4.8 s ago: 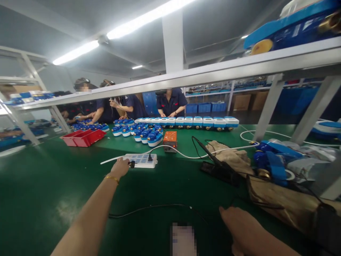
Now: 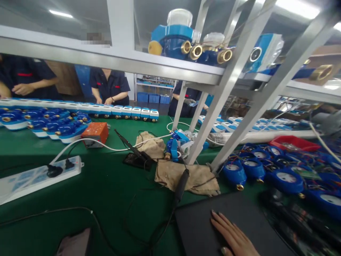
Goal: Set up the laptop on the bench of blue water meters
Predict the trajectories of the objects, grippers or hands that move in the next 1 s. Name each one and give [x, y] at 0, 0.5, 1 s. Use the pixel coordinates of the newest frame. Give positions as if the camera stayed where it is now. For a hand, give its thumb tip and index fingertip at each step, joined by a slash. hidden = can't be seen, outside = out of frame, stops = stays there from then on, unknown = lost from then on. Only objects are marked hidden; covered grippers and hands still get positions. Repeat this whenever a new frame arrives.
black Dell laptop: [229, 231] outside [220, 248]
right hand: [220, 246]/[209, 222] [223, 248]/[213, 223] [249, 228]/[248, 215]

